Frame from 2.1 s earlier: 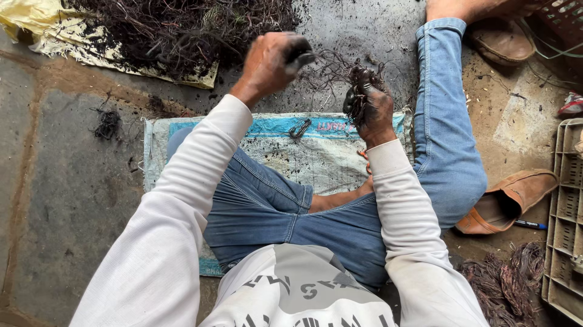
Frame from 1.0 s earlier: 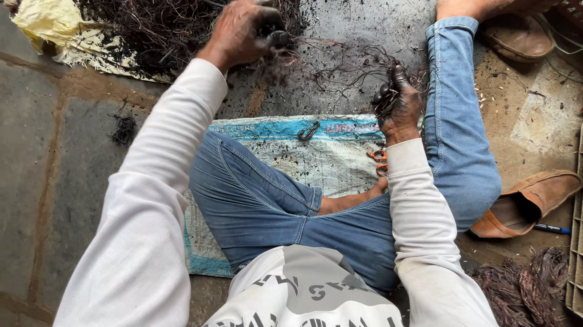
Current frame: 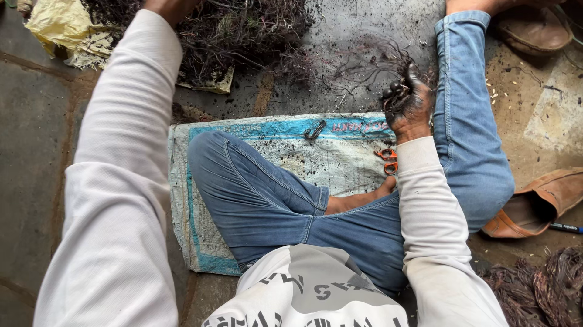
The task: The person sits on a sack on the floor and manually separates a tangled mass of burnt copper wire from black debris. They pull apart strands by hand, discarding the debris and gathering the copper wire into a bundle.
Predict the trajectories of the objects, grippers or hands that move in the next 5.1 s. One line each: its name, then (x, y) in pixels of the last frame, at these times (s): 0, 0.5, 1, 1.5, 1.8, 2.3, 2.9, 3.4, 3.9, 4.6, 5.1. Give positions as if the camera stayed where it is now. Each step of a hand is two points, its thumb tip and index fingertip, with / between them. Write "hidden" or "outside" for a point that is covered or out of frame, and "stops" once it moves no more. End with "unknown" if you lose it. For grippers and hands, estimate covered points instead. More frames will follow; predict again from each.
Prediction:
bundle of burnt copper wire: (397, 89) (381, 88) (345, 96) (325, 107) (322, 103) (320, 110) (322, 116) (335, 156) (321, 146) (321, 149) (317, 149)
left hand: (233, 4)/(230, 1) (292, 54)/(296, 41) (329, 115)/(324, 97) (327, 126)/(326, 124) (321, 118)/(319, 108) (305, 112)/(304, 109) (326, 145)/(327, 132) (324, 170)/(328, 153) (321, 166)/(325, 146) (301, 158)/(311, 142) (312, 165)/(315, 149)
right hand: (411, 70)/(407, 78) (399, 75)/(388, 71) (364, 89)/(344, 80) (349, 112)/(336, 99) (334, 109)/(333, 96) (337, 115)/(337, 91) (336, 118)/(336, 94) (332, 113)/(332, 102) (373, 78)/(346, 80) (329, 116)/(334, 122) (349, 103)/(349, 90)

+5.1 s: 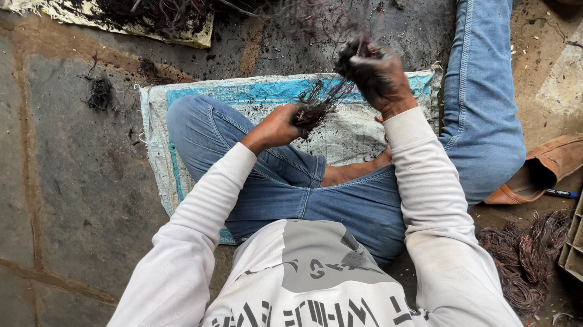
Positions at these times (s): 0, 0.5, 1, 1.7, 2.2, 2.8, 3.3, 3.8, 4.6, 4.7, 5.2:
bundle of burnt copper wire: (312, 114) (307, 94) (312, 65) (301, 107) (296, 74) (322, 83) (329, 82) (333, 83) (333, 84) (334, 82) (327, 67)
left hand: (307, 132)/(310, 113) (309, 110)/(306, 101) (300, 66)/(315, 68) (291, 94)/(303, 94) (303, 87)/(299, 76) (334, 91)/(326, 80) (336, 91)/(332, 79) (339, 94)/(334, 84) (339, 95)/(336, 82) (339, 93)/(335, 82) (328, 64)/(318, 68)
right hand: (354, 60)/(355, 43) (406, 29)/(364, 20) (329, 76)/(323, 59) (318, 82)/(322, 69) (307, 100)/(310, 90) (288, 34)/(280, 19) unknown

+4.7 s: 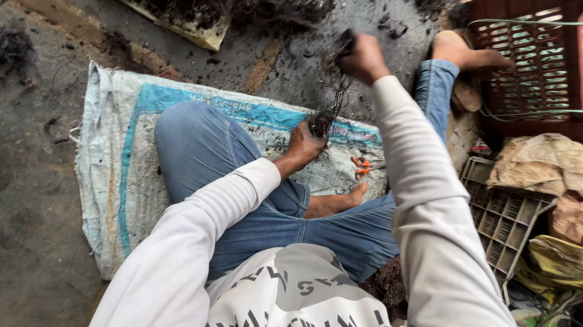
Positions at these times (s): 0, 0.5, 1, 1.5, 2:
bundle of burnt copper wire: (321, 123) (314, 107) (324, 97) (325, 102) (325, 106)
left hand: (326, 134)/(319, 122) (323, 107)/(299, 103) (326, 110)/(327, 96) (320, 105)/(326, 95) (320, 104)/(328, 90)
right hand: (339, 56)/(342, 42) (428, 54)/(433, 40) (359, 109)/(366, 88) (336, 155)/(336, 136) (375, 120)/(373, 93)

